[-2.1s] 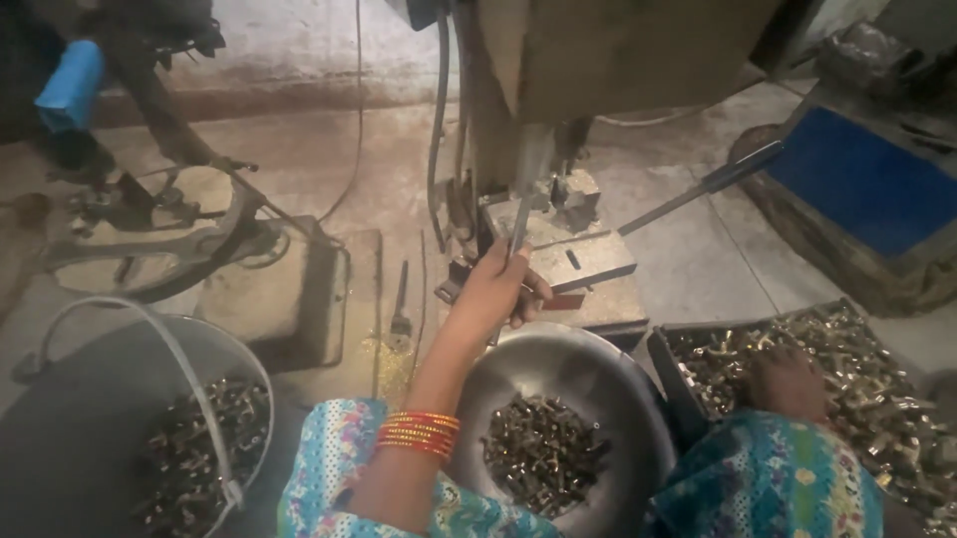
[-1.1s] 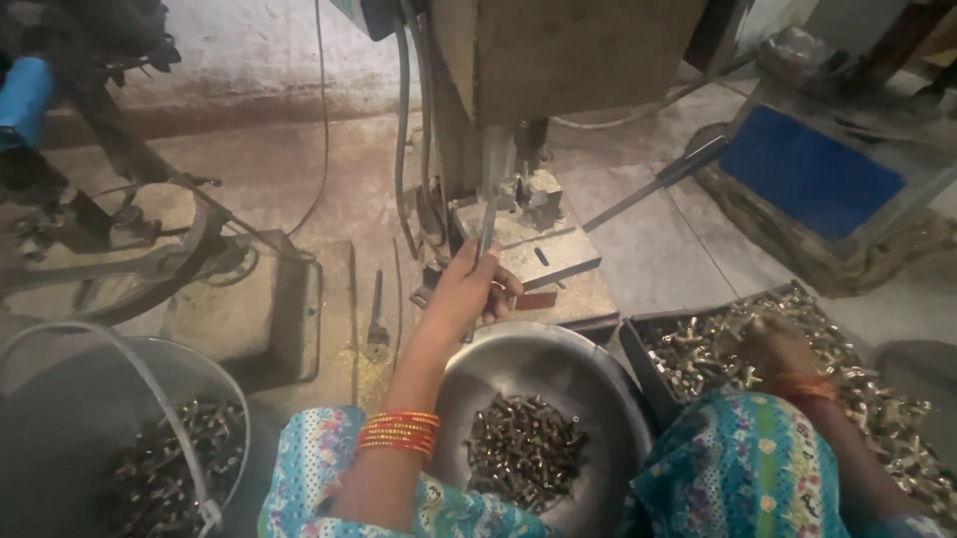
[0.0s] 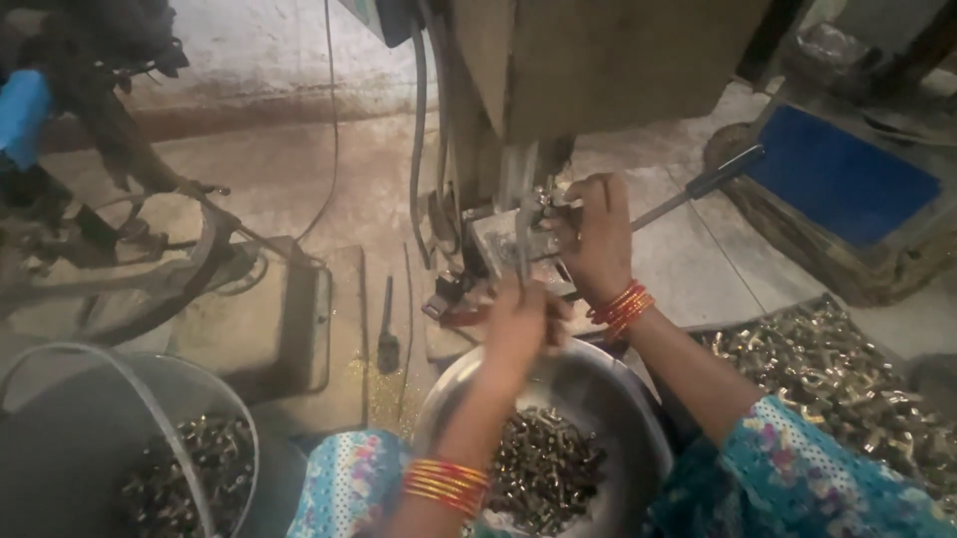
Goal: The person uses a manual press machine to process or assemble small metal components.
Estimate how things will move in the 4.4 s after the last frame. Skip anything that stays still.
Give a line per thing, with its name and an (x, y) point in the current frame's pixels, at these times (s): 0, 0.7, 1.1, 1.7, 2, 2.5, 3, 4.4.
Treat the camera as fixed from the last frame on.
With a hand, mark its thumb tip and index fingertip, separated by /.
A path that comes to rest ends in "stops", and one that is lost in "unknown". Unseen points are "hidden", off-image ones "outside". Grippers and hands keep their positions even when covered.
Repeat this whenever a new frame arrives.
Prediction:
flat steel clamp handle: (523, 266) (528, 253) (523, 256) (496, 250) (493, 261) (518, 265) (510, 253) (488, 249)
long press lever with dark grip: (686, 194) (682, 197) (663, 226) (687, 192) stops
left hand: (537, 281)/(545, 292) (547, 267)/(553, 255) (543, 273)/(549, 267) (503, 264)/(511, 269) (498, 274)/(505, 277) (533, 279)/(536, 282) (525, 282)/(531, 289) (495, 270)/(503, 276)
right hand: (556, 218)/(570, 198) (736, 156)/(727, 143) (704, 192)/(707, 175) (756, 239)/(765, 204) (786, 391)/(786, 359) (786, 393)/(790, 370) (829, 389)/(828, 375) (674, 251)/(671, 241)

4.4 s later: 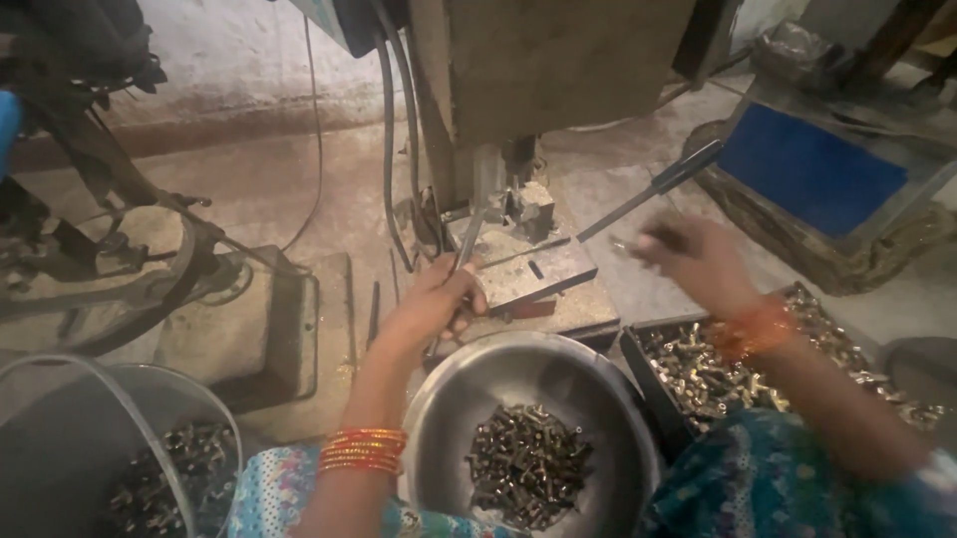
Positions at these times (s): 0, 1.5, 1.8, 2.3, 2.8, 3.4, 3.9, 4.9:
flat steel clamp handle: (465, 248) (471, 252) (488, 258) (514, 258) (495, 238) (495, 248) (466, 244) (491, 262)
small brass component: (622, 245) (509, 201) (510, 197) (514, 186) (514, 186) (514, 186) (514, 186) hidden
left hand: (472, 267)/(480, 273) (480, 267)/(486, 275) (500, 271)/(508, 275) (530, 261)/(536, 270) (513, 255)/(519, 244) (510, 256)/(517, 277) (476, 258)/(481, 265) (504, 258)/(507, 273)
right hand: (642, 245)/(641, 235) (515, 219)/(517, 207) (520, 214)/(521, 199) (654, 133)/(658, 109) (680, 168)/(678, 154) (702, 142)/(702, 122) (744, 371)/(746, 341) (749, 372)/(749, 365)

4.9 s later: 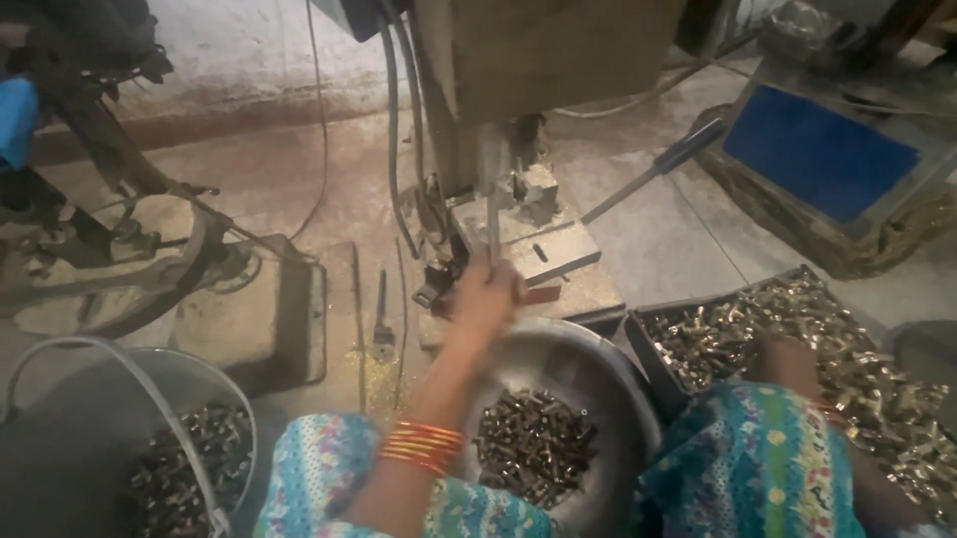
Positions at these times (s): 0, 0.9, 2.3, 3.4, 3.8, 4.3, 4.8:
flat steel clamp handle: (493, 251) (506, 251) (509, 242) (509, 224) (499, 226) (477, 235) (480, 232)
small brass component: hidden (719, 249) (525, 179) (525, 179) (525, 179) (525, 179) hidden
left hand: (507, 247)/(510, 262) (521, 254)/(529, 267) (527, 252)/(545, 273) (526, 235)/(534, 246) (508, 241)/(512, 248) (486, 251)/(490, 255) (487, 249)/(493, 259)
right hand: (751, 357)/(750, 351) (722, 275)/(718, 259) (566, 157)/(572, 123) (691, 122)/(697, 119) (764, 171)/(769, 157) (699, 327)/(701, 323) (695, 307)/(708, 306)

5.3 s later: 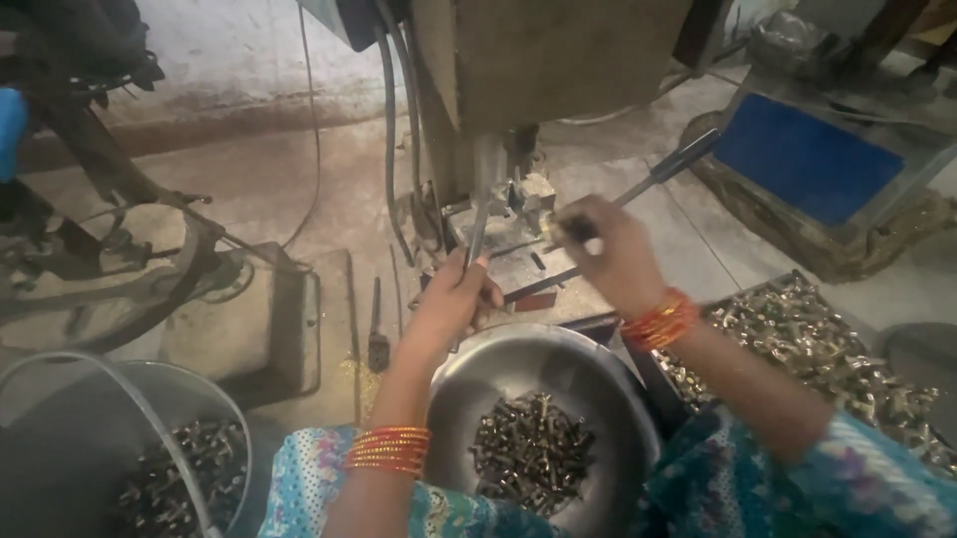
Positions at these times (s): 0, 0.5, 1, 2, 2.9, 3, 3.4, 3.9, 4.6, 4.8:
flat steel clamp handle: (474, 247) (503, 259) (513, 250) (484, 234) (473, 239) (472, 238) (476, 240) (484, 249) (474, 231) (474, 233)
long press lever with dark grip: (650, 179) (650, 179) (656, 190) (661, 169) (651, 174) (651, 174) (651, 174) (651, 174) (630, 191) (634, 201)
small brass component: (550, 232) (512, 193) (521, 185) (521, 185) hidden hidden hidden hidden hidden hidden
small brass component: hidden hidden hidden hidden (703, 302) (698, 290) (601, 221) (500, 183) (486, 172) (486, 172)
left hand: (484, 258)/(488, 266) (517, 271)/(534, 292) (532, 259)/(540, 265) (496, 258)/(499, 270) (479, 254)/(486, 257) (480, 254)/(486, 256) (482, 253)/(487, 260) (503, 268)/(514, 284) (492, 249)/(499, 240) (494, 251)/(500, 241)
right hand: (563, 238)/(564, 218) (521, 212)/(520, 198) (687, 133)/(686, 121) (718, 131)/(723, 106) (708, 306)/(699, 296) (693, 308)/(687, 293) (615, 221)/(623, 201) (507, 204)/(516, 184) (673, 148)/(659, 140) (678, 167)/(658, 162)

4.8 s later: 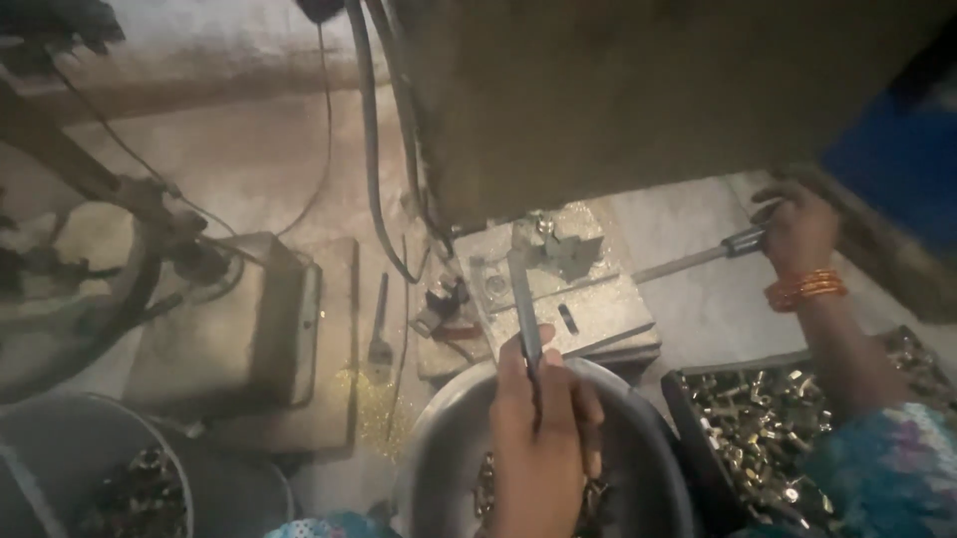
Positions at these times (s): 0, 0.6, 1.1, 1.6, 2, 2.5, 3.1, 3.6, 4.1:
flat steel clamp handle: (528, 326) (504, 302) (502, 320) (504, 313) (503, 312) (541, 318) (543, 310) (550, 308) (502, 303)
long press lever with dark grip: (724, 250) (747, 219) (754, 242) (754, 242) (754, 242) (754, 242) (731, 225) (734, 228) (762, 240)
small brass component: hidden hidden hidden hidden (639, 304) (559, 248) (560, 224) stops
left hand: (554, 360)/(561, 336) (518, 324)/(521, 309) (505, 347)/(513, 344) (509, 338)/(512, 344) (509, 338)/(517, 334) (573, 348)/(595, 372) (573, 342)/(580, 321) (572, 336)/(577, 321) (510, 330)/(520, 320)
right hand: (787, 209)/(758, 197) (835, 153)/(855, 112) (841, 427)/(840, 407) (851, 403)/(850, 399) (659, 312)/(657, 292) (558, 273)/(585, 246) (800, 169)/(790, 153) (786, 165)/(801, 161) (773, 323)/(761, 308)

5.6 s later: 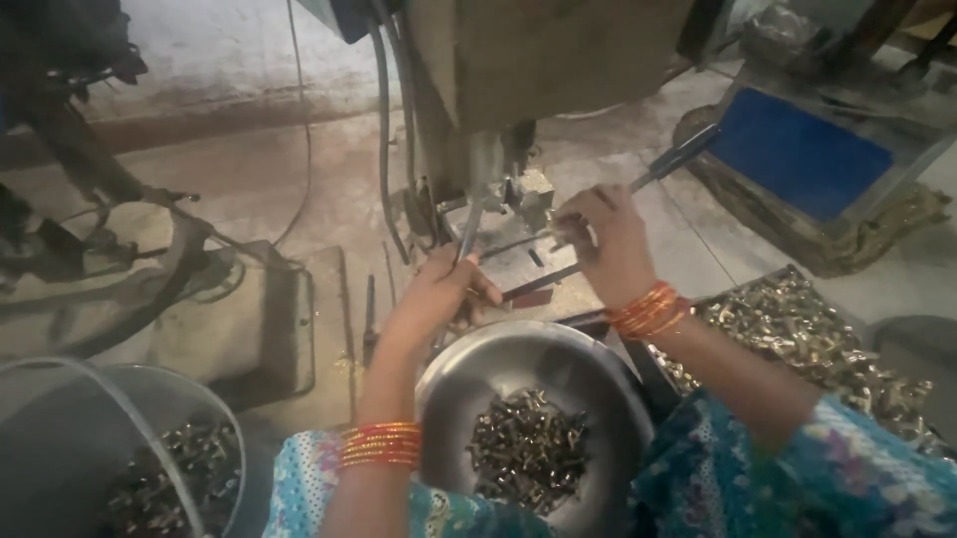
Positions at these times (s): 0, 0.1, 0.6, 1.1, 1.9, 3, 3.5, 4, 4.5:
flat steel clamp handle: (467, 242) (465, 244) (509, 248) (499, 244) (497, 239) (470, 234) (476, 237) (466, 232) (472, 237)
small brass component: (556, 227) (522, 219) (511, 180) (512, 172) (512, 172) hidden hidden hidden hidden
small brass component: hidden hidden hidden hidden hidden (631, 242) (558, 218) (526, 213) (501, 177)
left hand: (475, 256)/(483, 262) (472, 258)/(481, 261) (528, 259)/(538, 270) (520, 262)/(524, 249) (514, 253)/(519, 254) (476, 253)/(489, 262) (485, 256)/(488, 255) (474, 247)/(478, 253) (483, 251)/(488, 251)
right hand: (572, 226)/(567, 217) (547, 228)/(541, 218) (528, 197)/(532, 179) (678, 139)/(672, 134) (716, 123)/(720, 106) (653, 242)/(645, 237) (573, 227)/(563, 207) (543, 219)/(535, 212) (518, 200)/(521, 183)

